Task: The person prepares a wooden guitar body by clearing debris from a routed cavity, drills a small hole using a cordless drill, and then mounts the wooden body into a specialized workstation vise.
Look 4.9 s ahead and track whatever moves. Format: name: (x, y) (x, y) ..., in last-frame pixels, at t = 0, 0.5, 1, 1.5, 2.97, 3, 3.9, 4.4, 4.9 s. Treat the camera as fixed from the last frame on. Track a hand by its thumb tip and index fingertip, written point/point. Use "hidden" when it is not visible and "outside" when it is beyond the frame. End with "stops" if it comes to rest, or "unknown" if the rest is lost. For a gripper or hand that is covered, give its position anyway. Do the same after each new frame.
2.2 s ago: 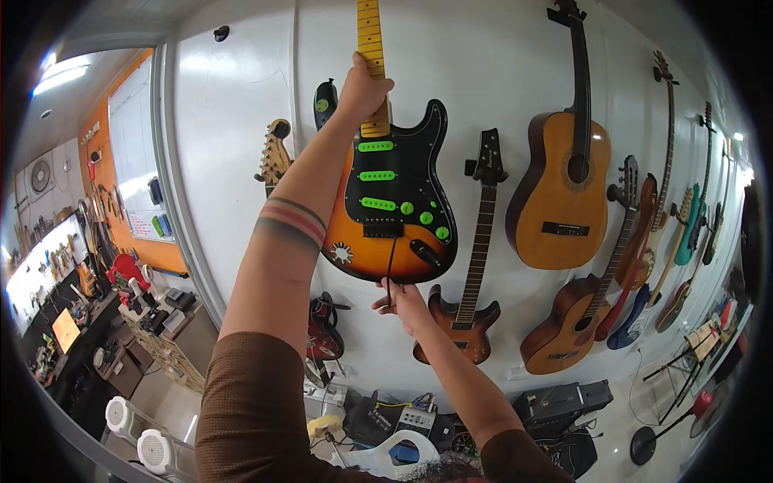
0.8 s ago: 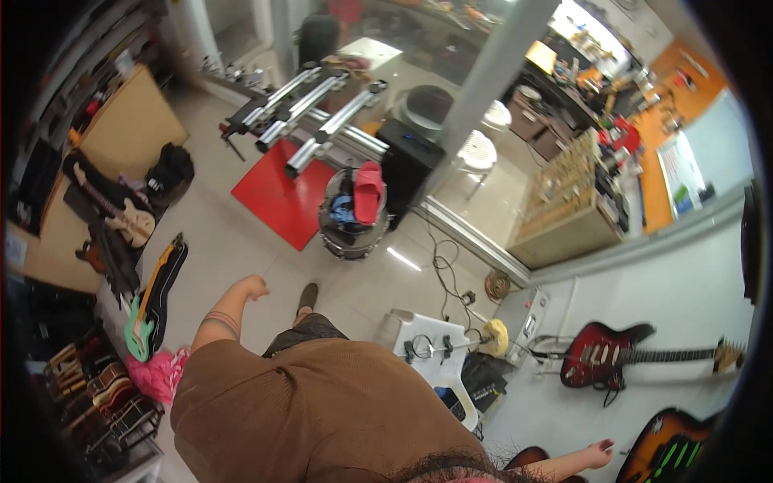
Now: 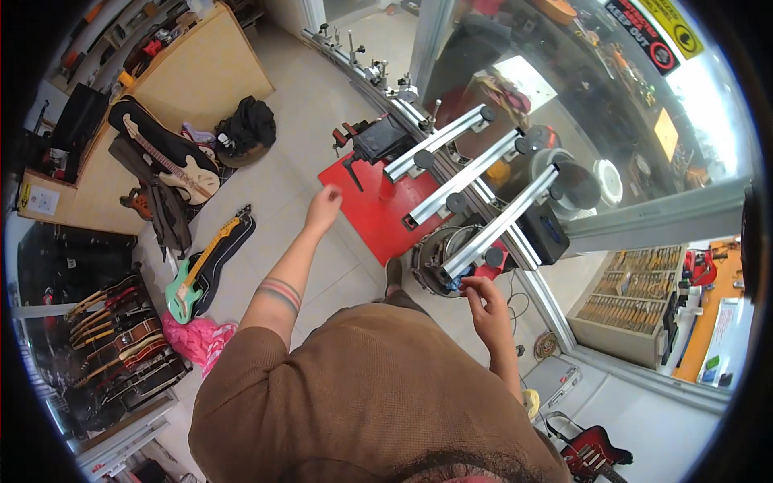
aluminium rail guitar neck jig: (444, 157) (444, 157) (444, 157) (426, 147) (421, 147) (424, 147) (412, 128) (372, 138) (324, 180)
black vise crank handle: (353, 173) (353, 173) (353, 173) (355, 201) (352, 212) (352, 212) (352, 212) hidden hidden
left hand: (342, 197)/(341, 194) (376, 158)/(371, 155) (356, 161)/(353, 155) (371, 201)/(371, 199) (322, 149)/(320, 154) (325, 143)/(322, 148) (337, 65)/(364, 67) (289, 104)/(311, 95) (231, 185)/(249, 167)
right hand: (469, 290)/(465, 282) (445, 199)/(441, 194) (461, 162)/(463, 156) (453, 191)/(468, 186) (450, 183)/(449, 173) (451, 184)/(450, 174) (453, 184)/(450, 173) (449, 192)/(450, 187) (420, 202)/(412, 193)

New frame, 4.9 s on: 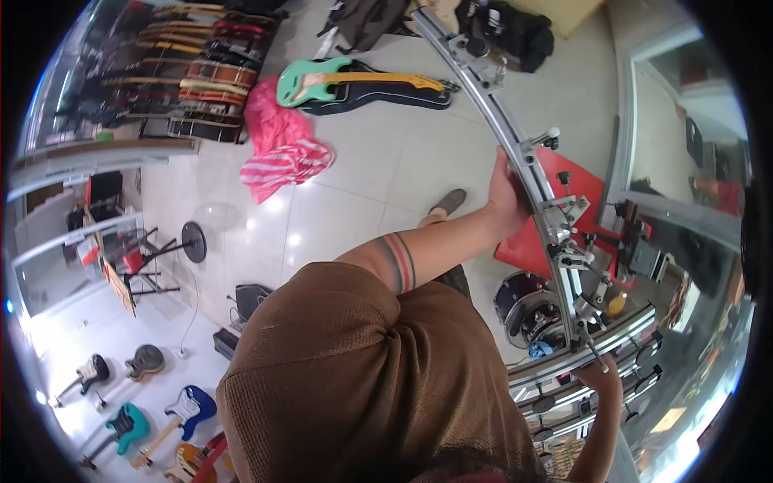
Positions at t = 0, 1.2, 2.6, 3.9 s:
aluminium rail guitar neck jig: (565, 278) (484, 305) (481, 281) (434, 272)
left hand: (496, 145)/(536, 162) (308, 300)/(342, 277) (307, 279)/(328, 259) (388, 394)/(380, 382)
right hand: (571, 373)/(577, 353) (552, 322)/(550, 300) (547, 293)/(545, 267) (541, 406)/(545, 396)

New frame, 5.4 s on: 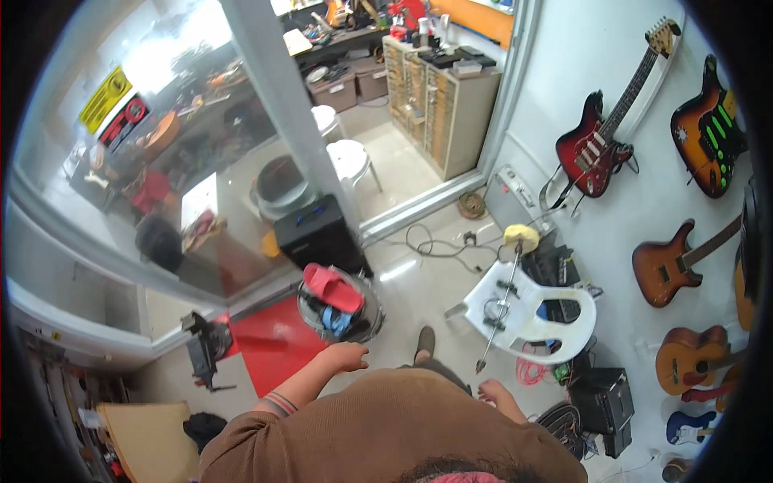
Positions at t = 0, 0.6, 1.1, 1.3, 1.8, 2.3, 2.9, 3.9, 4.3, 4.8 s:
wooden board with slot and holes: (296, 42) (296, 42) (296, 42) (296, 42) (296, 42) (296, 42) (284, 48) (280, 22) (286, 22) (294, 30)
left hand: (370, 366)/(369, 352) (404, 220)/(402, 213) (390, 155)/(386, 157) (375, 152)/(368, 155) (334, 67)/(330, 69) (316, 74)/(312, 78) (268, 62)/(264, 70) (293, 36)/(287, 34) (302, 32)/(295, 27) (333, 45)/(334, 41)
right hand: (480, 389)/(478, 391) (470, 221)/(466, 221) (414, 140)/(411, 143) (383, 124)/(381, 127) (336, 67)/(333, 69) (323, 55)/(322, 58) (300, 45)/(305, 50) (270, 43)/(270, 43) (262, 59)/(266, 53) (264, 61)/(271, 64)

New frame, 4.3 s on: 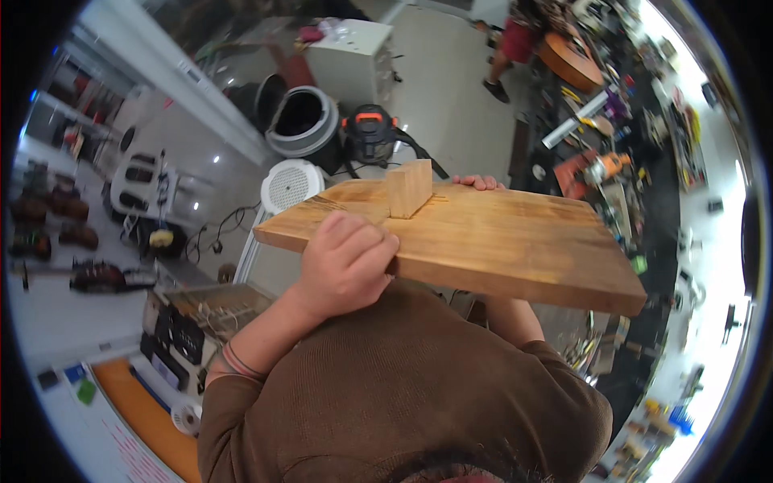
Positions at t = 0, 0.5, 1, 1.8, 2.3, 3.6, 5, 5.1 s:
wooden board with slot and holes: (447, 239) (281, 159) (137, 212) (83, 258) (70, 190) (209, 20) (250, 13) (249, 12)
left hand: (378, 260)/(392, 243) (258, 251)/(235, 243) (176, 255)/(178, 244) (139, 240)/(148, 224) (121, 200)/(130, 188) (197, 20)/(204, 17) (245, 15)/(251, 19) (249, 13)/(252, 18)
right hand: (504, 185)/(497, 192) (382, 110)/(351, 115) (152, 200)/(155, 185) (102, 254)/(79, 245) (74, 192)/(67, 175) (246, 22)/(253, 22) (266, 34)/(275, 35) (265, 26)/(273, 28)

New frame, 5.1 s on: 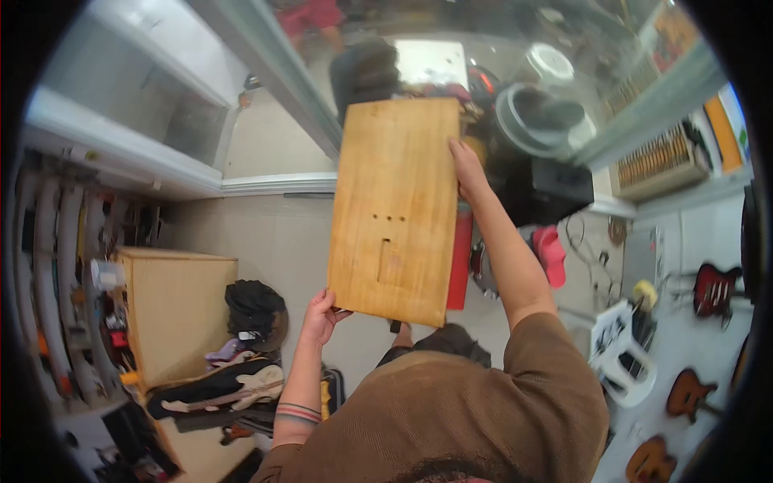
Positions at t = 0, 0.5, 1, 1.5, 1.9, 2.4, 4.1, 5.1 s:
wooden board with slot and holes: (394, 211) (361, 214) (372, 231) (378, 232) (375, 232) (326, 236) (387, 212) (389, 242)
left hand: (332, 293)/(341, 286) (306, 296)/(318, 290) (318, 318)/(326, 308) (327, 314)/(330, 306) (315, 273)/(320, 278) (314, 232)/(318, 239) (363, 230)/(344, 200) (405, 221)/(411, 194)
right hand: (450, 138)/(439, 138) (396, 133)/(404, 136) (410, 156)/(404, 155) (425, 158)/(414, 161) (415, 157)/(411, 160) (461, 220)/(452, 212) (421, 307)/(419, 277) (371, 328)/(386, 319)

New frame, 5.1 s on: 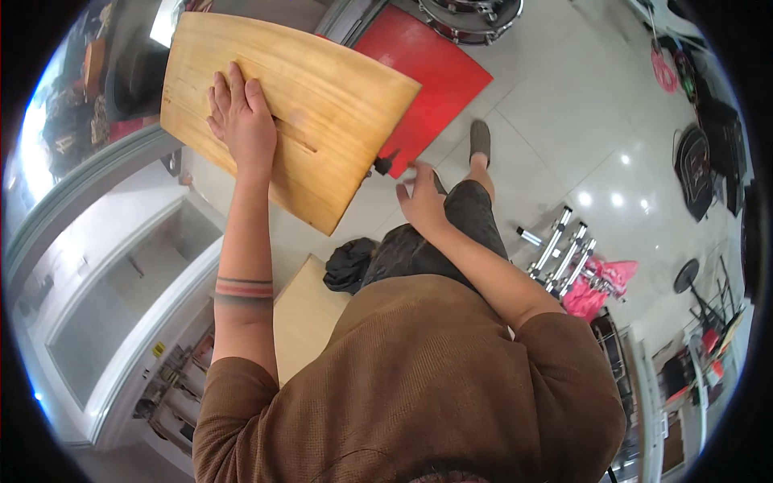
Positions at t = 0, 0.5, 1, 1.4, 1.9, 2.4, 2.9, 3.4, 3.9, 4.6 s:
black vise crank handle: (389, 163) (359, 195) (390, 162) (404, 139) (354, 204) (404, 134) (353, 202) (396, 141) (363, 189) (373, 169)
right hand: (400, 189)/(406, 165) (337, 223)/(340, 215) (420, 134)/(407, 141) (425, 116)/(429, 105) (349, 218)/(349, 208) (424, 99)/(438, 93) (339, 226)/(339, 225) (411, 117)/(410, 122) (330, 227)/(338, 219) (359, 183)/(369, 171)

